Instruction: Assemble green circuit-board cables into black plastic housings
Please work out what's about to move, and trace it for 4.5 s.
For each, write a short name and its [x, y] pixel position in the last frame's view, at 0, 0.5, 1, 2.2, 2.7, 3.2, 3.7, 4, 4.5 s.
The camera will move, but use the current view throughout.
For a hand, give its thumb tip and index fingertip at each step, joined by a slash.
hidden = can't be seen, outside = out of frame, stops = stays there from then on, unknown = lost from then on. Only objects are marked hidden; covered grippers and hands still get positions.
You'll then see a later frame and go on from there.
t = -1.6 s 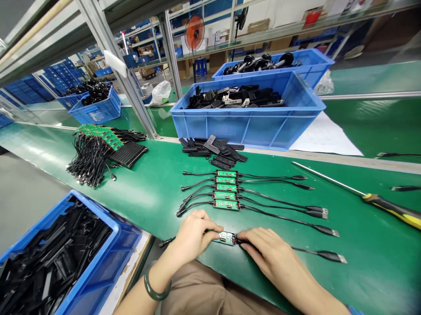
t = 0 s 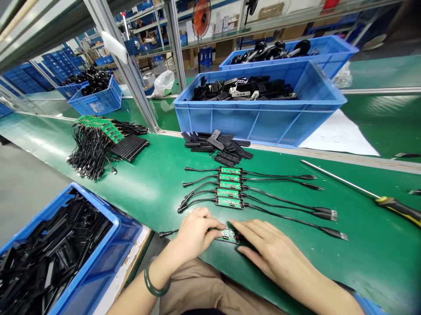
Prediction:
green circuit-board cable: [228, 235] [219, 232] [220, 231] [222, 231] [231, 212] [229, 216] [228, 219] stops
yellow and black screwdriver: [383, 201] [383, 201] [383, 201] [383, 201] [383, 201] [343, 172] [303, 143] [249, 159] [272, 167]
left hand: [222, 233]/[226, 228] [204, 229]/[210, 227] [203, 228]/[213, 227] [206, 231]/[210, 222] [233, 237]/[242, 177] [231, 214]/[235, 179] [234, 231]/[233, 176] [237, 235]/[234, 178] [232, 233]/[233, 179]
right hand: [239, 239]/[229, 226] [240, 237]/[223, 232] [241, 237]/[223, 231] [241, 236]/[224, 230] [243, 208]/[236, 201] unknown

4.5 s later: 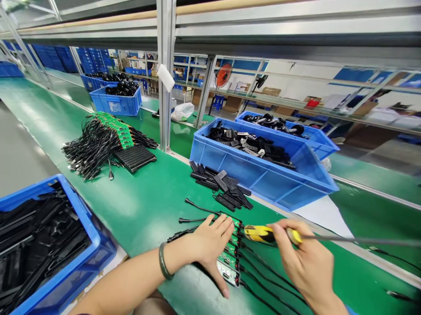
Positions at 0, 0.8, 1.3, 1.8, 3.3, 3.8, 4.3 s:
green circuit-board cable: [228, 273] [228, 273] [228, 273] [228, 273] [228, 273] [228, 271] [217, 276]
yellow and black screwdriver: [296, 236] [270, 266] [310, 274] [254, 255] [238, 198] [330, 252] [336, 255]
left hand: [226, 291]/[237, 225] [225, 290]/[236, 225] [247, 284]/[237, 219] [211, 192]/[222, 200] [206, 189]/[218, 199] [227, 284]/[222, 253] [215, 300]/[213, 263]
right hand: [265, 223]/[266, 227] [262, 261]/[262, 267] [281, 260]/[279, 257] [232, 246]/[230, 245] [231, 194]/[233, 198] [330, 250]/[328, 257] [225, 182]/[227, 181]

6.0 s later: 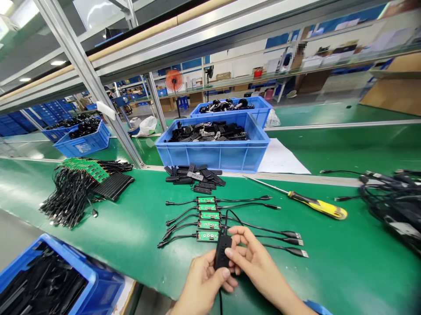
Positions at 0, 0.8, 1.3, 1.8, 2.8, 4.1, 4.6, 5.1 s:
green circuit-board cable: [208, 235] [210, 243] [190, 238] [195, 238] [222, 253] [358, 225] hidden hidden
green circuit-board cable: [209, 225] [209, 225] [209, 225] [209, 225] [209, 225] [211, 225] [203, 236] [197, 233]
black plastic housing cover: hidden hidden [209, 175] [208, 173] [226, 261] [358, 225] hidden hidden
black plastic housing cover: hidden hidden hidden hidden [205, 176] [205, 176] [203, 175] [210, 187]
left hand: [235, 269]/[237, 262] [203, 251]/[204, 236] [196, 245]/[197, 244] [199, 248]/[201, 238] [237, 298]/[233, 263] [220, 241]/[217, 206] [196, 248]/[197, 236] [203, 242]/[203, 240]

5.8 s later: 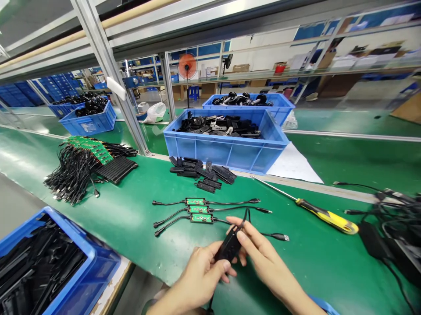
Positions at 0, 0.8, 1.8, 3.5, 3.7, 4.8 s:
green circuit-board cable: [228, 247] [388, 240] hidden hidden hidden hidden
green circuit-board cable: [201, 218] [205, 224] [214, 237] hidden hidden hidden
green circuit-board cable: [198, 209] [198, 209] [198, 209] [199, 210] [201, 224] [223, 238]
black plastic housing cover: [229, 246] [391, 239] hidden hidden hidden hidden
left hand: [234, 260]/[238, 257] [198, 231]/[198, 220] [226, 261]/[223, 239] [193, 229]/[198, 212] [192, 231]/[198, 222] [242, 271]/[237, 248]
right hand: [234, 231]/[229, 225] [399, 204]/[396, 203] [233, 225]/[232, 225] unknown

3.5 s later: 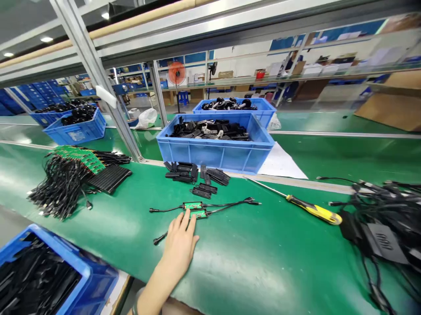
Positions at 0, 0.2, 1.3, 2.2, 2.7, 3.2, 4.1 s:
green circuit-board cable: [197, 214] [199, 228] [223, 241] [226, 248] [323, 247] hidden hidden
green circuit-board cable: [193, 206] [193, 206] [193, 206] [193, 206] [193, 206] [199, 218] [211, 233]
black plastic housing cover: hidden hidden [228, 244] [226, 248] [321, 246] hidden hidden
left hand: [192, 235]/[196, 217] [191, 236]/[197, 227] [243, 273]/[237, 249] [235, 258]/[235, 252] [227, 250]/[225, 218] [190, 224]/[194, 210] [224, 254]/[218, 234]

